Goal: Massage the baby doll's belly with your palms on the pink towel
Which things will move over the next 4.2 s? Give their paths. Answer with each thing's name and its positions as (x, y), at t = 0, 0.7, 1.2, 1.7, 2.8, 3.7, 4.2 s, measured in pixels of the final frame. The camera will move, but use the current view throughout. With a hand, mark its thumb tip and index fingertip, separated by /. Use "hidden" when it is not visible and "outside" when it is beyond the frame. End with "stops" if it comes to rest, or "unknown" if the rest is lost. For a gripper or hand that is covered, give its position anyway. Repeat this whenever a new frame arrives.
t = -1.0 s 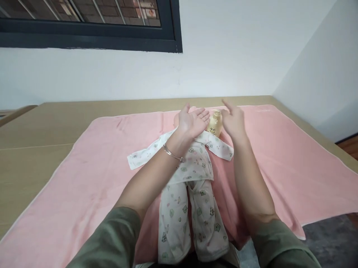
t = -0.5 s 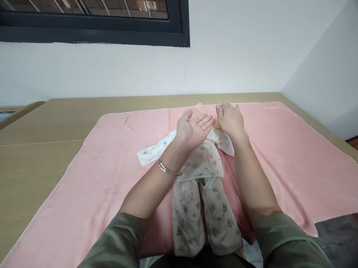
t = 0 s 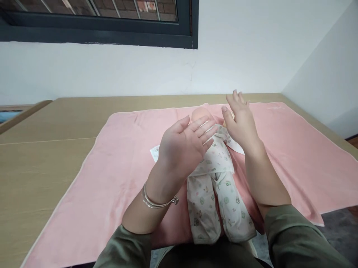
left hand: (189, 118)/(206, 113) (189, 123)/(225, 118) (223, 166)/(224, 126) (217, 152)/(244, 126) (228, 136)/(236, 116) (213, 124)/(220, 117) unknown
right hand: (223, 108)/(221, 96) (164, 265)/(199, 161) (238, 177)/(212, 120) (252, 131)/(251, 94) (238, 116)/(224, 101) (232, 116)/(216, 108) (184, 140)/(196, 118)

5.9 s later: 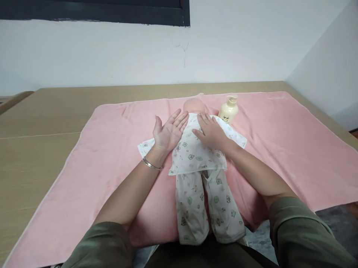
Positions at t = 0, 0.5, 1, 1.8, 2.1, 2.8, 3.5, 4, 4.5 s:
left hand: (154, 113)/(181, 110) (148, 109)/(178, 106) (195, 130)/(194, 122) (196, 133)/(194, 124) (194, 131)/(194, 123) (193, 130)/(191, 121) (193, 131)/(193, 122) (192, 130)/(190, 122) (189, 130)/(192, 121)
right hand: (193, 131)/(197, 117) (195, 132)/(194, 118) (197, 134)/(200, 123) (199, 128)/(200, 118) (198, 129)/(200, 118) (199, 130)/(199, 122) (198, 129)/(202, 119) (199, 127)/(201, 117) (200, 127)/(201, 119)

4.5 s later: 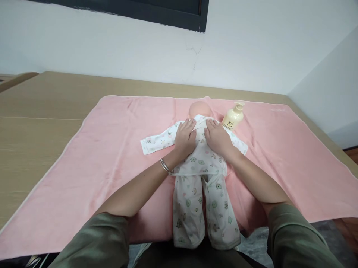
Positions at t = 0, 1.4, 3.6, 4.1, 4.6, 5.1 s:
left hand: (194, 131)/(197, 122) (216, 91)/(230, 94) unknown
right hand: (206, 129)/(206, 121) (235, 112)/(229, 98) (227, 106)/(236, 83) (150, 138)/(176, 93) (148, 161)/(163, 120) (143, 189)/(160, 133)

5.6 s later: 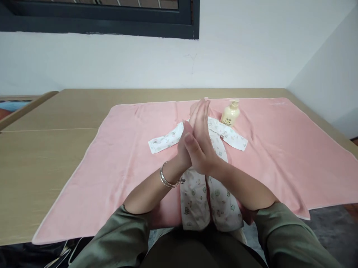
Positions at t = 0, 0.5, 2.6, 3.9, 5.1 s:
left hand: (187, 117)/(209, 100) (231, 166)/(238, 112) (147, 134)/(167, 74) (271, 220)/(255, 153) (170, 105)/(183, 102)
right hand: (186, 135)/(198, 94) (228, 132)/(226, 87) (187, 184)/(158, 131) (299, 94)/(248, 63) (219, 112)/(199, 109)

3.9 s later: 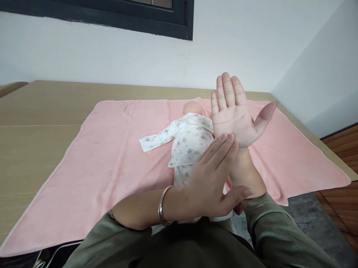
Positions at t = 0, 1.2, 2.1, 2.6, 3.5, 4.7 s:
left hand: (256, 199)/(244, 146) (167, 102)/(179, 100) (190, 113)/(186, 103) (212, 126)/(206, 105) (246, 184)/(226, 132) (188, 126)/(191, 120)
right hand: (277, 97)/(239, 69) (213, 111)/(194, 107) (204, 118)/(179, 111) (219, 114)/(193, 108) (245, 99)/(217, 86) (190, 125)/(184, 118)

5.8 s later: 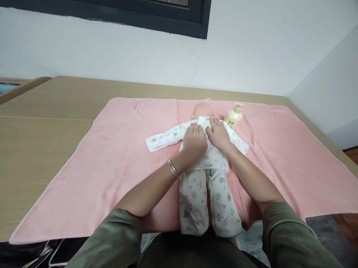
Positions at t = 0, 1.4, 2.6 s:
right hand: (208, 127)/(210, 118) (205, 133)/(205, 124) (206, 128)/(206, 121)

